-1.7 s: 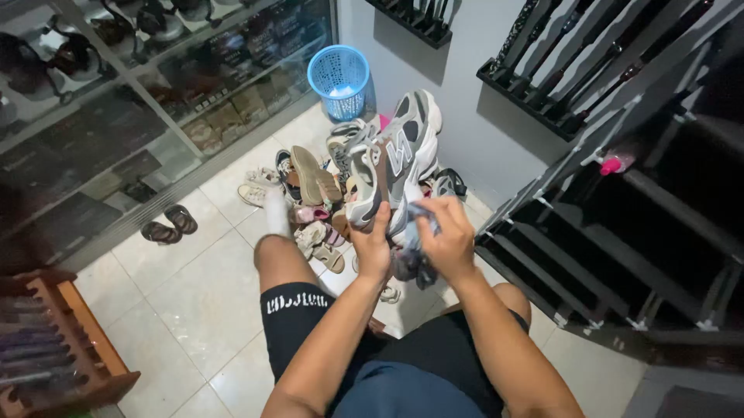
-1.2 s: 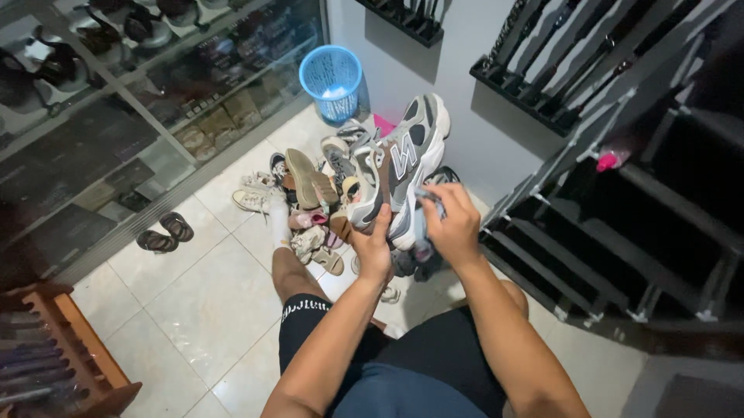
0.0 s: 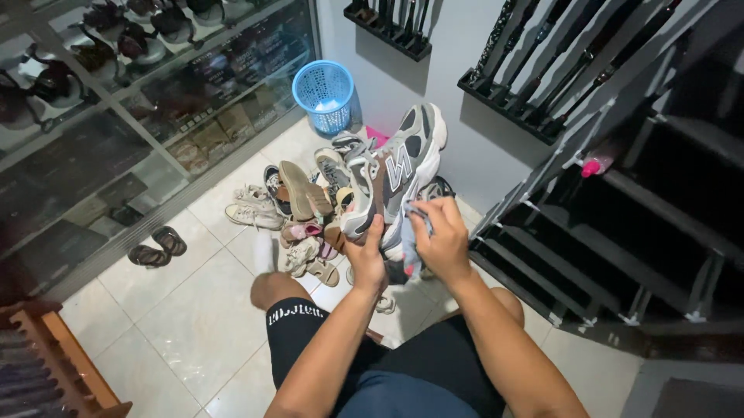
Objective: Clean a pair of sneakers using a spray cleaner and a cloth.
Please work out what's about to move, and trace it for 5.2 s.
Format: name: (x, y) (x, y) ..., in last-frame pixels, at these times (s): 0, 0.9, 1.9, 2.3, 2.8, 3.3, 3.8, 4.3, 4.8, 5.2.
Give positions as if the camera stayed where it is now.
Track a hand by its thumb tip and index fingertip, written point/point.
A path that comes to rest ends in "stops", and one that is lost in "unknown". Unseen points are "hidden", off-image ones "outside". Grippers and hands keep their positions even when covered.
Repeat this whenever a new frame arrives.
gray and brown sneaker: (394, 176) (381, 169) (384, 173) (367, 170) (367, 169) (367, 170) (370, 170) stops
blue-gray cloth: (412, 244) (399, 249) (402, 241) (385, 250) (381, 254) (386, 260) (386, 255) stops
left hand: (377, 219)/(361, 202) (370, 216)/(349, 201) (372, 219)/(351, 204) (358, 213)/(339, 201) (357, 214)/(339, 201) (356, 214)/(341, 200) (359, 217)/(339, 202) stops
right hand: (415, 215)/(414, 204) (399, 213)/(402, 201) (399, 199)/(401, 193) (384, 241)/(384, 225) (382, 239)/(382, 227) (384, 237)/(382, 226) (388, 227)/(386, 218) (384, 224)/(386, 215) (382, 225)/(384, 215) (388, 211)/(390, 202)

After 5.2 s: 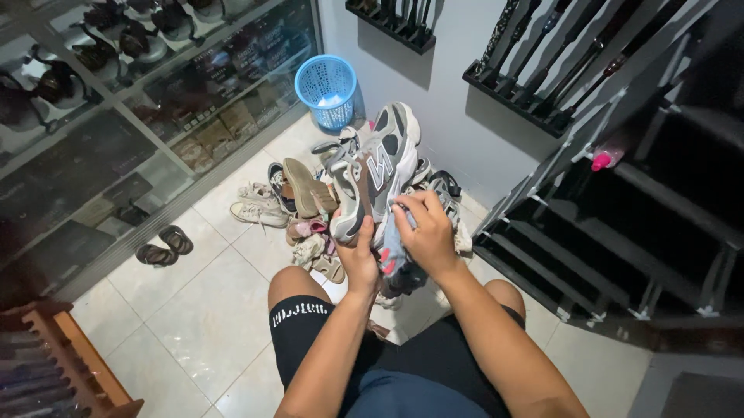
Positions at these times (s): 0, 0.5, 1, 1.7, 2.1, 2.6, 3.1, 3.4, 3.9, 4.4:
right hand: (396, 210)/(397, 201) (396, 212)/(397, 202) (394, 220)/(395, 209) (387, 223)/(390, 213) (389, 214)/(392, 203) (388, 217)/(391, 206) (392, 214)/(395, 204) (386, 241)/(389, 231) (387, 238)/(390, 229) (400, 215)/(400, 206)

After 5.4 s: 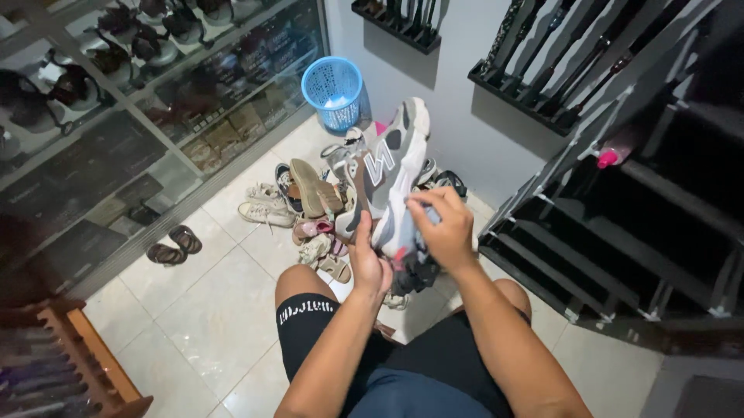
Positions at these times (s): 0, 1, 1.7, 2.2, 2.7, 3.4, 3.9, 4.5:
gray and brown sneaker: (384, 175) (395, 183) (397, 187) (399, 189) (398, 187) (399, 186) (403, 187) (400, 192)
blue-gray cloth: (415, 253) (422, 249) (427, 240) stops
left hand: (363, 216)/(380, 208) (370, 225)/(372, 209) (376, 226)/(370, 207) (375, 228)/(364, 211) (374, 222)/(368, 206) (373, 225)/(366, 206) (377, 225)/(375, 207) (377, 229)/(366, 210)
right hand: (411, 205)/(414, 195) (416, 206)/(418, 199) (412, 204)/(414, 197) (424, 191)/(424, 185) (417, 200)/(420, 194) (428, 193)/(430, 190) (422, 193)/(425, 188) (415, 203)/(416, 192)

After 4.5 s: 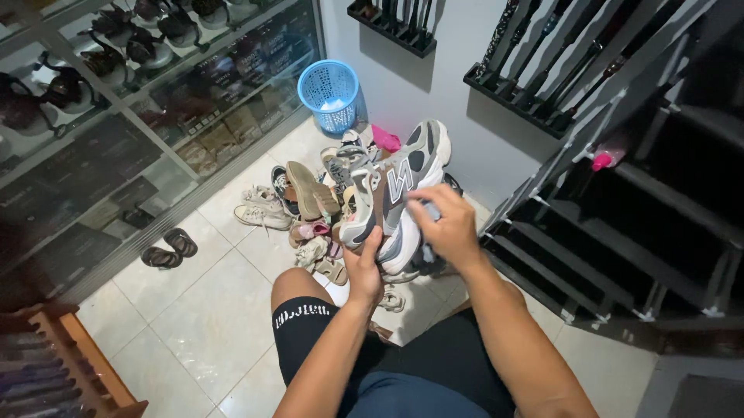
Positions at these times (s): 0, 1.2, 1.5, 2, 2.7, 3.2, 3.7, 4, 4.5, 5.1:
gray and brown sneaker: (396, 194) (389, 189) (388, 185) (376, 181) (377, 179) (361, 180) (348, 175) (348, 178) (360, 175) (360, 178)
blue-gray cloth: (425, 244) (410, 258) (406, 266) (402, 275) (407, 267) (400, 265) (418, 265) (427, 266) (402, 262) (388, 271)
left hand: (374, 231)/(363, 212) (368, 229)/(355, 212) (372, 227)/(353, 210) (364, 222)/(347, 207) (364, 221)/(349, 204) (346, 217)/(345, 208) (330, 215)/(339, 202) (331, 216)/(339, 202) (346, 216)/(348, 205) (353, 218)/(341, 203)
right hand: (412, 205)/(412, 194) (398, 231)/(400, 218) (397, 224)/(401, 210) (390, 244)/(393, 238) (398, 215)/(401, 207) (386, 256)/(389, 246) (453, 229)/(445, 225) (469, 235)/(460, 231) (391, 247)/(393, 236) (388, 247)/(388, 241)

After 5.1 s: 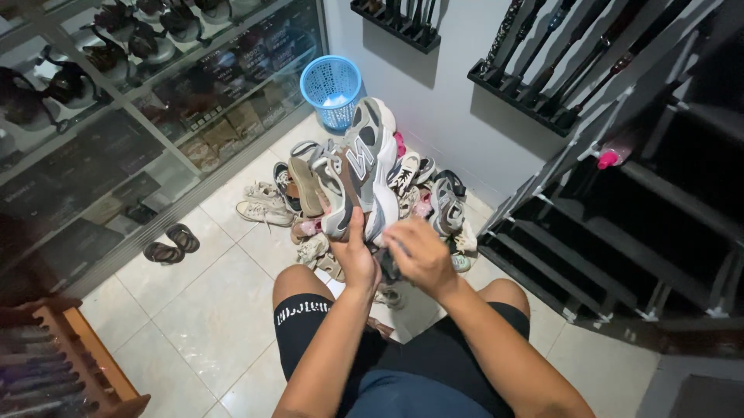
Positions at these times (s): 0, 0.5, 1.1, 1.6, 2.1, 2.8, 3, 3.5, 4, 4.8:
gray and brown sneaker: (362, 172) (364, 168) (368, 175) (362, 175) (357, 172) (391, 191) (394, 195) (369, 202) (362, 203) (355, 207)
blue-gray cloth: (389, 265) (395, 269) (390, 265) (386, 262) (387, 261) (426, 257) (435, 255) (439, 240) (429, 240) (426, 240)
left hand: (355, 212)/(343, 197) (357, 209)/(354, 197) (358, 213)/(353, 200) (354, 212)/(349, 200) (349, 209)/(358, 200) (389, 246)/(403, 227) (398, 248)/(408, 232) (415, 230)/(416, 227) (408, 229)/(408, 222) (406, 234)/(405, 226)
right hand: (389, 241)/(389, 235) (387, 242)/(388, 233) (392, 244)/(390, 234) (384, 254)/(376, 246) (387, 254)/(382, 246) (426, 226)/(430, 215) (434, 223)/(439, 209) (441, 213)/(450, 209) (426, 218)/(431, 210) (420, 212)/(426, 203)

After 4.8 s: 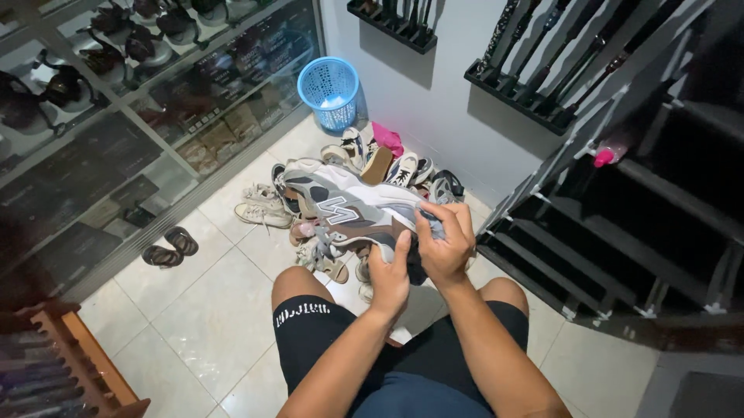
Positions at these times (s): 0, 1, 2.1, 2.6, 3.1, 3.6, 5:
left hand: (405, 236)/(404, 228) (393, 230)/(400, 231) (394, 238)/(397, 231) (385, 233)/(394, 230) (391, 234)/(398, 231) (388, 238)/(394, 235) (374, 230)/(382, 225)
right hand: (420, 214)/(426, 205) (416, 214)/(429, 207) (411, 222)/(420, 214) (408, 230)/(418, 224) (408, 229)/(418, 219) (410, 229)/(417, 220) (440, 217)/(442, 210)

